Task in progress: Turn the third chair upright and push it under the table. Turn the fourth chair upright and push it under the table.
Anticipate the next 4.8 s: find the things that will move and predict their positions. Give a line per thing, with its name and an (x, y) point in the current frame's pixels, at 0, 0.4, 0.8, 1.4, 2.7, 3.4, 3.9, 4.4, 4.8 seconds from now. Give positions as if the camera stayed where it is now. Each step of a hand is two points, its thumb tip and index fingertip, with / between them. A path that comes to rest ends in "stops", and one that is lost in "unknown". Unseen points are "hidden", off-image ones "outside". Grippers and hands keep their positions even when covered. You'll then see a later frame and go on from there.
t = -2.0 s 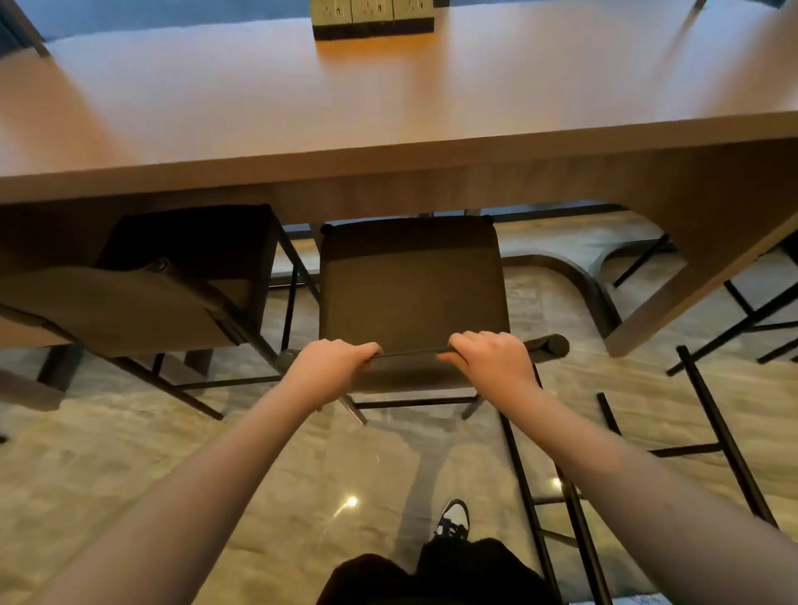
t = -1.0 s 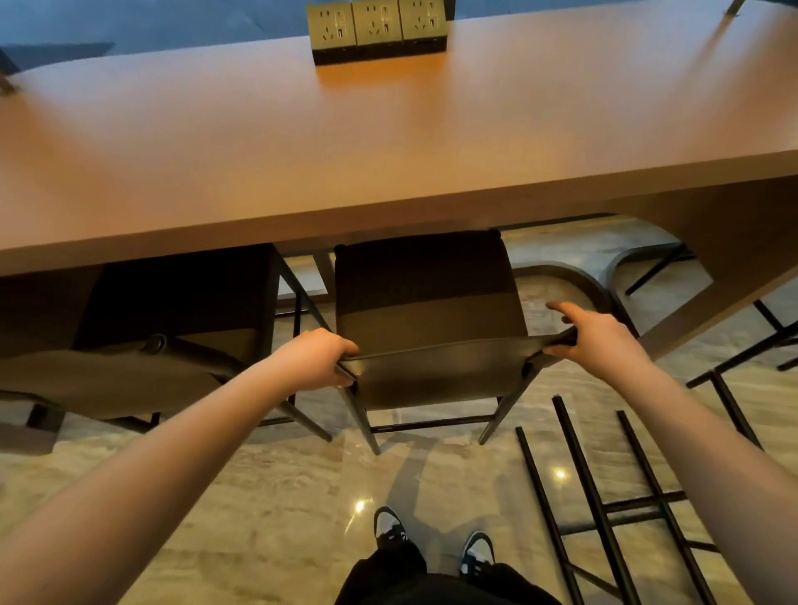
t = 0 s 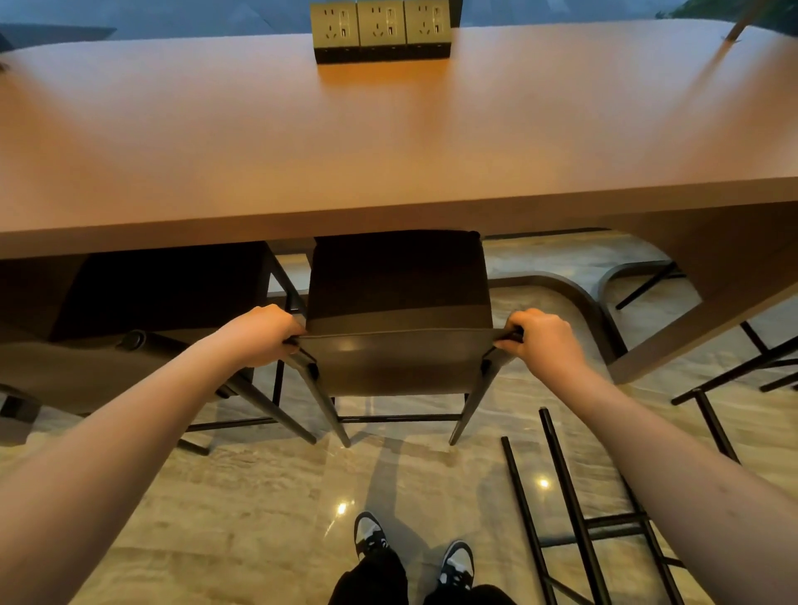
brown bar chair with black legs: (399, 324) (379, 328) (375, 326) (392, 334) stops
left hand: (294, 346)/(302, 346) (276, 356)/(285, 353) (274, 353)/(281, 351) (376, 393)/(360, 317) unknown
right hand: (497, 343)/(507, 339) (477, 331)/(486, 324) (473, 330)/(483, 320) (472, 367)/(481, 309) unknown

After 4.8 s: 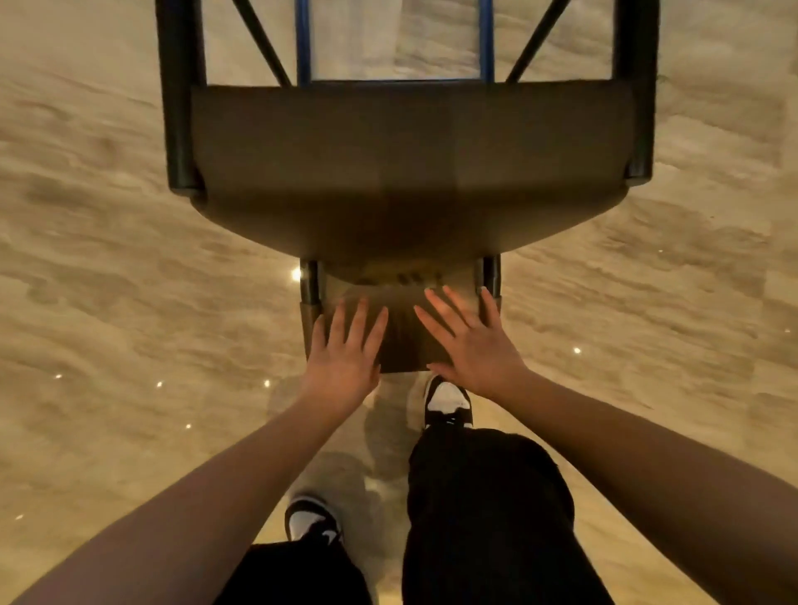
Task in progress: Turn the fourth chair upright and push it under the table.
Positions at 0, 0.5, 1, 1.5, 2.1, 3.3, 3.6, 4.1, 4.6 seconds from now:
brown bar chair with black legs: (409, 181) (403, 206) (396, 199) (393, 200) (396, 201) (433, 97) outside hidden hidden
left hand: (386, 366)/(381, 305) (390, 373)/(384, 321) (390, 369)/(394, 334) (384, 382)/(404, 352) (367, 376)/(374, 333) (373, 391)/(392, 327) (331, 318)/(382, 223) unknown
right hand: (427, 363)/(419, 304) (414, 374)/(412, 323) (403, 377)/(413, 326) (408, 363)/(402, 325) (420, 374)/(411, 329) (480, 378)/(451, 321) (558, 289)/(488, 200) unknown

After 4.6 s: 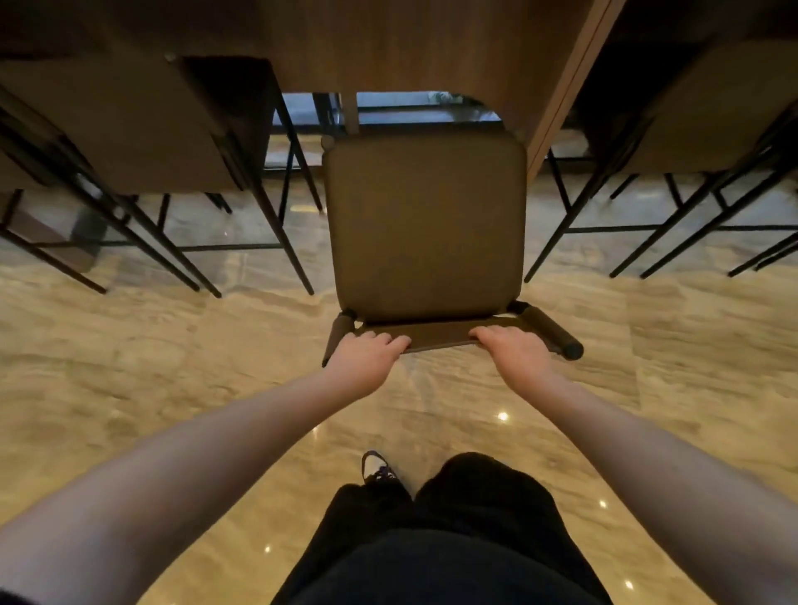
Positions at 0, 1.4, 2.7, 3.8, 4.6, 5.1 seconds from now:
brown bar chair with black legs: (426, 250) (412, 130) (416, 125) stops
left hand: (390, 349)/(405, 332) (375, 107)/(370, 115) (303, 78)/(338, 96) (313, 76)/(340, 75) (310, 72)/(332, 75) (304, 69)/(332, 78)
right hand: (489, 348)/(470, 326) (444, 95)/(449, 95) (497, 114)/(505, 89) (494, 85)/(503, 74) (486, 90)/(496, 77) (487, 86)/(496, 61)

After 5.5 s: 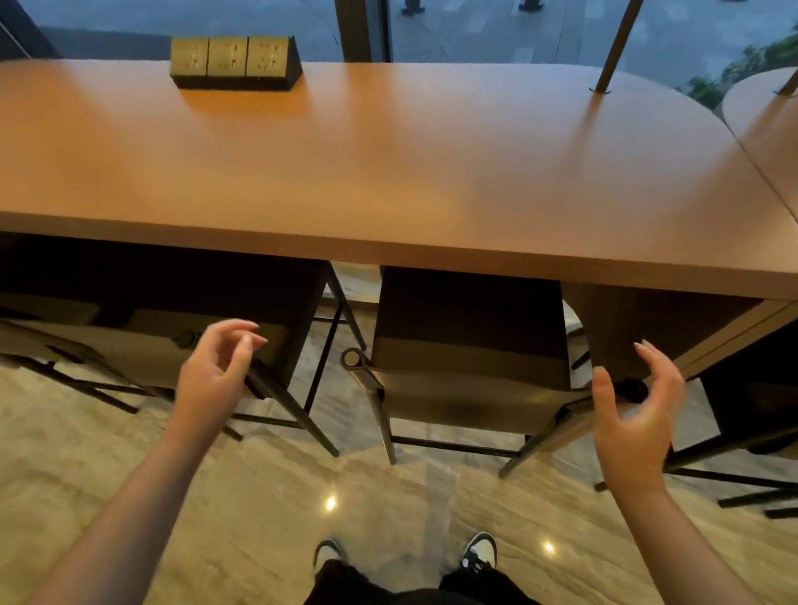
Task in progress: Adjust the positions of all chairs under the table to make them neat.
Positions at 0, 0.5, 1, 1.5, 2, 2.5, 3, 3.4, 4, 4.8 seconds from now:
brown bar chair with black legs: (199, 337) (199, 337) (195, 332) (193, 331) (197, 329) (190, 333) (180, 330) (174, 330) (132, 330) (169, 333)
brown bar chair with black legs: (471, 368) (471, 368) (470, 366) (475, 368) (481, 369) (483, 371) (487, 376) (485, 377) (492, 366) (492, 366)
left hand: (254, 342)/(261, 331) (206, 370)/(218, 315) (213, 353)/(218, 323) (217, 347)/(222, 324) (239, 342)/(245, 318) (240, 356)/(247, 334) (239, 359)/(246, 336) (238, 361)/(243, 337) (51, 313)/(32, 281) (29, 314)/(32, 307)
right hand: (600, 371)/(636, 344) (303, 357)/(327, 313) (348, 374)/(356, 352) (347, 372)/(354, 351) (342, 363)/(352, 340) (339, 364)/(347, 342) (337, 369)/(345, 348) (331, 370)/(340, 350) (198, 359)/(214, 304) (210, 351)/(217, 333)

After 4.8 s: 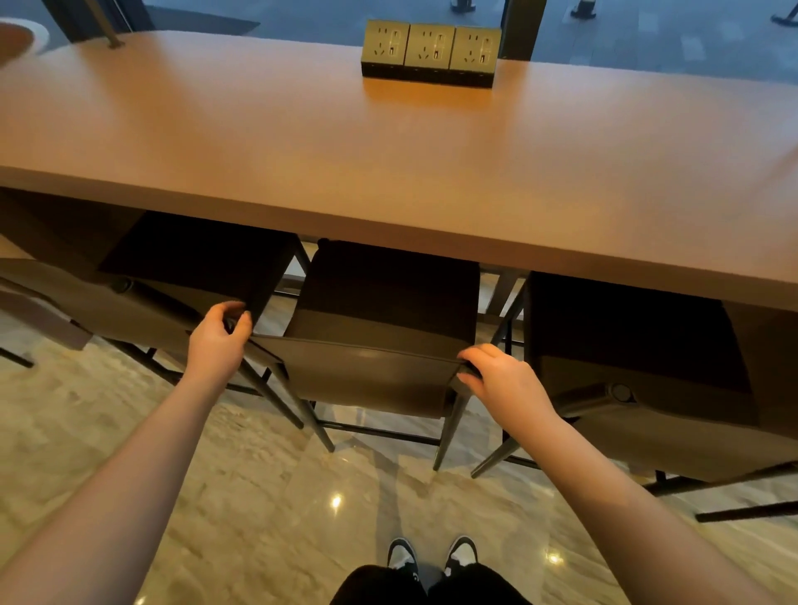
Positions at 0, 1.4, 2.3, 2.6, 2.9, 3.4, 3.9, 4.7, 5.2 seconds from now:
brown bar chair with black legs: (377, 343) (362, 338) (376, 334) (376, 334) (376, 334) (364, 337) (348, 330) (327, 325) (302, 323)
brown bar chair with black legs: (168, 306) (168, 306) (168, 306) (168, 306) (168, 306) (167, 292) (158, 289) (143, 289) (134, 294)
left hand: (247, 314)/(241, 306) (254, 333)/(248, 322) (219, 341)/(217, 286) (144, 306)/(139, 249) (100, 314)/(123, 272) (122, 293)/(125, 287) (123, 290)/(126, 289) (118, 295)/(123, 294) (0, 280)/(19, 265)
right hand: (459, 371)/(457, 351) (443, 365)/(456, 362) (395, 368)/(422, 333) (269, 339)/(289, 304) (212, 328)/(238, 290) (233, 336)/(241, 313) (228, 325)/(237, 302) (225, 323)/(236, 300) (112, 308)/(127, 273)

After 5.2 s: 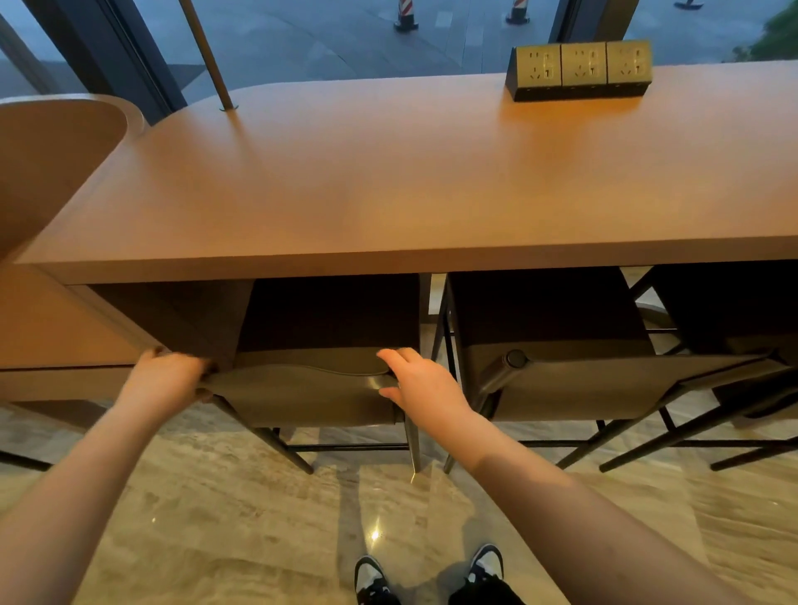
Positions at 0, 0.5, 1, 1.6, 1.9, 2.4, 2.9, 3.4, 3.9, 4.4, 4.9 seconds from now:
brown bar chair with black legs: (555, 359) (555, 359) (555, 359) (555, 359) (555, 359) (571, 358) (578, 356) (583, 360) (617, 358) (647, 355) (664, 358)
left hand: (212, 387)/(217, 365) (171, 390)/(180, 382) (168, 396)/(180, 391) (179, 403)/(190, 379) (387, 401)/(389, 336) (420, 395)/(426, 379) (419, 391)/(427, 375) (502, 394)/(516, 335) (524, 380)/(522, 364) (528, 377)/(528, 371) (544, 371)/(542, 369)
right hand: (382, 388)/(380, 347) (392, 389)/(390, 364) (398, 394)/(394, 372) (398, 396)/(394, 363) (478, 381)/(480, 319) (502, 371)/(507, 342) (503, 367)/(508, 338) (538, 387)/(542, 331) (745, 377)/(741, 335) (749, 367)/(744, 345) (775, 366)/(767, 344)

